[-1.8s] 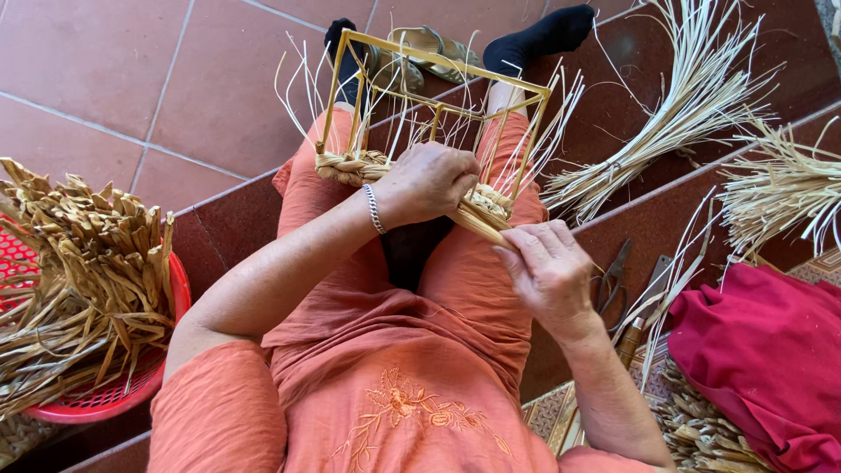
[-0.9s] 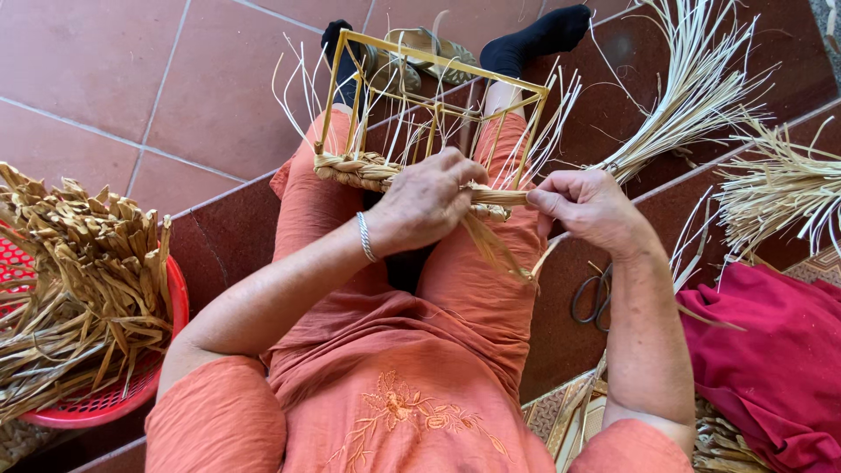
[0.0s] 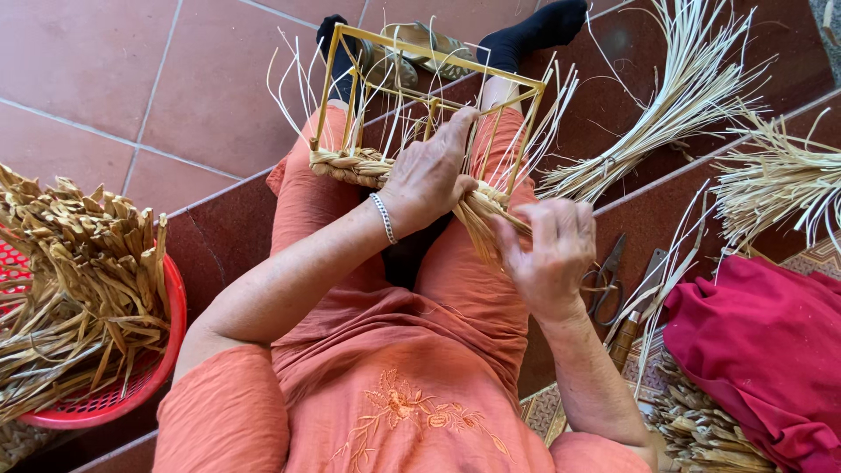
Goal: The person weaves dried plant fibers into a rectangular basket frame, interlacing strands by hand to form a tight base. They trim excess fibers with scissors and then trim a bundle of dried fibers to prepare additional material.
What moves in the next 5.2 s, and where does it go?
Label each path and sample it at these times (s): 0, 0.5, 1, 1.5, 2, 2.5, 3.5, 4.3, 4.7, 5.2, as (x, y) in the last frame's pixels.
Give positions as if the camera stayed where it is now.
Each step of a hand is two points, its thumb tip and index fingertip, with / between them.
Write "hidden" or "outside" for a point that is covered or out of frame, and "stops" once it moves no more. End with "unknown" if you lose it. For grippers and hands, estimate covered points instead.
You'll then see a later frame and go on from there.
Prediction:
left hand: (468, 184)/(466, 125) (502, 196)/(482, 196) (496, 192)/(489, 198) (477, 206)/(509, 182) (496, 211)/(511, 157) (492, 201)/(486, 191) (496, 190)/(506, 163) (495, 195)/(496, 184) (487, 213)/(499, 190) (486, 217)/(499, 201)
right hand: (484, 220)/(517, 219) (491, 245)/(499, 229) (510, 239)/(513, 222) (525, 186)/(529, 182) (529, 170)/(523, 175) (510, 198)/(522, 190) (502, 263)/(517, 243) (524, 166)/(512, 148) (547, 178)/(528, 180) (575, 204)/(554, 208)

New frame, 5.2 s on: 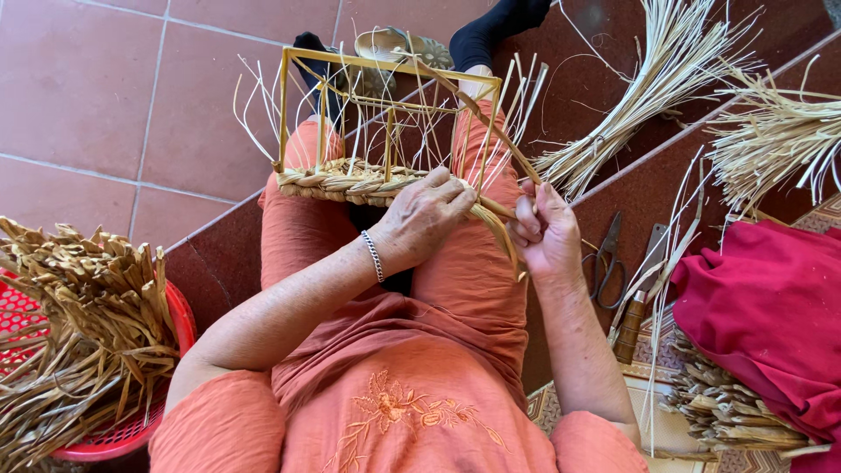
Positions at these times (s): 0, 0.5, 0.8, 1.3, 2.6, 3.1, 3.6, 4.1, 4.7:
left hand: (460, 211)/(470, 194) (459, 206)/(473, 184) (461, 202)/(469, 183) (473, 181)/(474, 169) (470, 167)/(463, 133) (446, 165)/(437, 125) (377, 184)/(403, 182) (371, 272)/(378, 217) (449, 164)/(446, 165)
right hand: (550, 188)/(529, 194) (603, 192)/(590, 196) (594, 194)/(585, 197) (482, 234)/(471, 240) (487, 174)/(480, 161) (483, 171)/(478, 161) (465, 172)/(461, 166) (471, 174)/(466, 169) (473, 177)/(468, 167)

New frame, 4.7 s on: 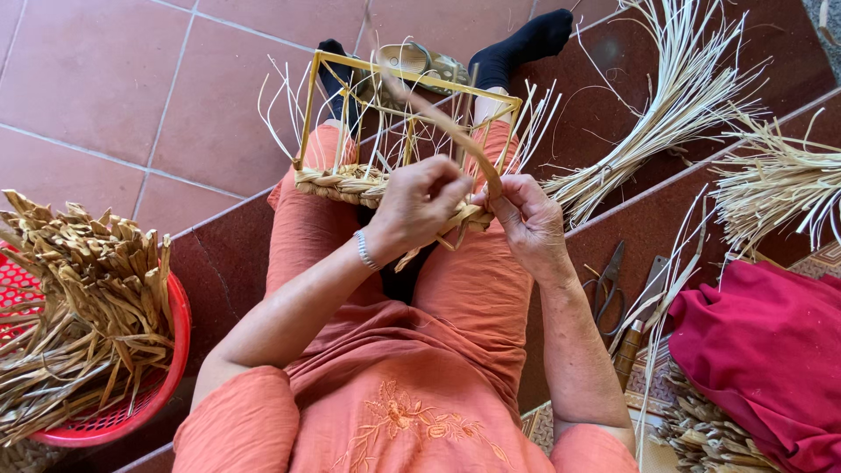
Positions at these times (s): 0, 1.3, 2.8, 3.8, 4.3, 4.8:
rectangular woven basket with yellow frame: (402, 155) (399, 153) (401, 173) (452, 67) (499, 83) (477, 106)
left hand: (469, 183)/(466, 184) (415, 182)/(414, 172) (303, 187)/(303, 169) (314, 2)/outside (381, 120)/(383, 125) (329, 113)/(305, 80)
right hand: (490, 198)/(487, 188) (468, 200)/(469, 191) (495, 225)/(502, 202) (620, 54)/(602, 51) (660, 85)/(641, 68) (631, 97)/(608, 86)

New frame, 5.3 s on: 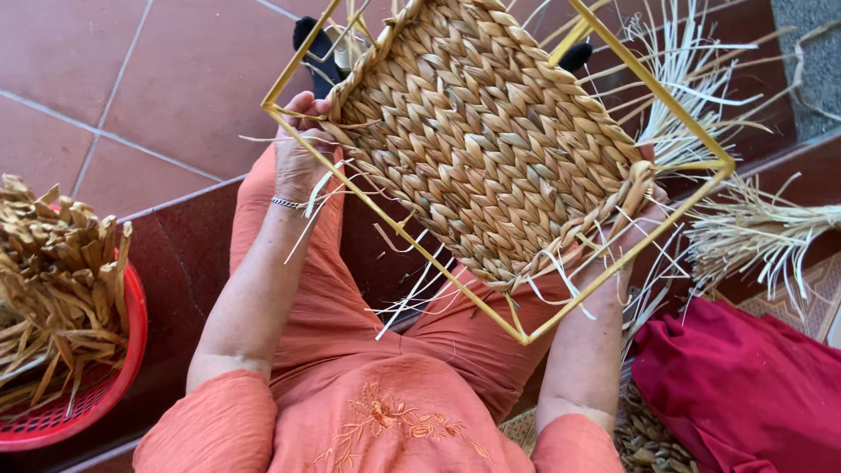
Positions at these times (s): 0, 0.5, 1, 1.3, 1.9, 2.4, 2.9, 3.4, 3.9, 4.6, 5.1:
rectangular woven basket with yellow frame: (489, 138) (497, 143) (494, 148) (487, 178) (477, 215) (458, 209) (498, 214) (510, 208) (503, 198) stops
dark metal scissors: hidden hidden hidden hidden hidden hidden hidden (581, 337) (441, 286) (427, 284) (429, 281)
left hand: (327, 118)/(308, 84) (331, 115)/(314, 87) (329, 146)/(309, 107) (277, 151)/(301, 145) (344, 186)/(349, 175) (350, 200)/(362, 184) (367, 203)/(380, 175) (384, 188)/(400, 172) (383, 184)/(398, 169) stops
right hand: (645, 174)/(626, 157) (652, 176)/(633, 162) (647, 173)/(628, 162) (650, 169)/(631, 157) (645, 207)/(624, 198) (609, 319)/(609, 317) (599, 343)/(606, 334) (562, 381)/(586, 311) (443, 316)/(430, 264) (420, 314)/(414, 263) (429, 300)/(421, 263)

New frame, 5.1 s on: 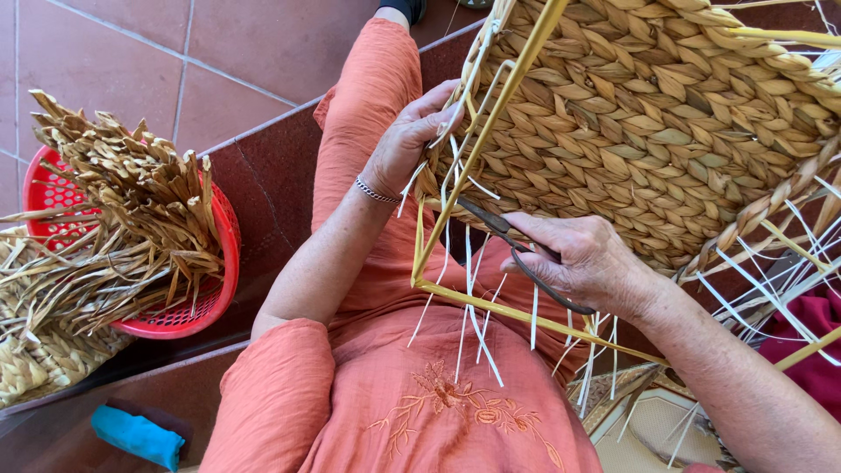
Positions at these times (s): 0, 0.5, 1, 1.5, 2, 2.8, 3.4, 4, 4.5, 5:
rectangular woven basket with yellow frame: (631, 131) (639, 134) (645, 122) (657, 111) (652, 129) (619, 138) (587, 148) (653, 181) (659, 179) outside
dark metal scissors: (513, 239) (702, 141) (694, 115) (702, 77) (663, 84) (834, 166) (775, 353) (743, 324) (775, 309) outside
left hand: (454, 110)/(477, 89) (461, 107)/(479, 91) (464, 114)/(485, 87) (474, 114)/(497, 80) (470, 117)/(493, 84) (442, 116)/(441, 112) (433, 109)/(448, 85) (444, 81)/(478, 85) (456, 76)/(478, 52) outside
right hand: (510, 265)/(503, 217) (629, 185)/(710, 110) (671, 136)/(689, 86) (679, 95)/(690, 44) (619, 117)/(697, 46) (783, 249)/outside (749, 335)/(760, 330) (707, 309)/(740, 291) (747, 293)/(782, 266) outside

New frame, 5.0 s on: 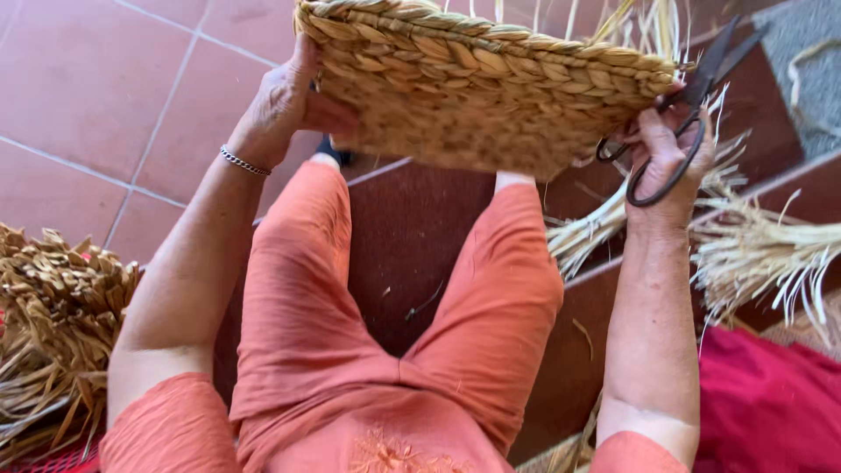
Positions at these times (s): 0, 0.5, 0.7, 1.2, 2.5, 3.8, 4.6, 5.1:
rectangular woven basket with yellow frame: (480, 85) (399, 104) (453, 109) outside outside outside hidden hidden
dark metal scissors: (683, 112) (630, 78) (693, 107) outside outside (628, 334) (608, 154) (665, 153)
left hand: (293, 29)/(338, 70) (271, 24)/(263, 111) (282, 13)/(278, 98) (579, 262)/(549, 268) outside (513, 174)/(521, 180) (500, 98)/(496, 109) (510, 130)/(516, 112)
right hand: (646, 116)/(670, 89) (610, 73)/(605, 61) (661, 100)/(671, 75) outside outside (602, 320)/(644, 309) (597, 152)/(610, 140) (658, 147)/(663, 159)

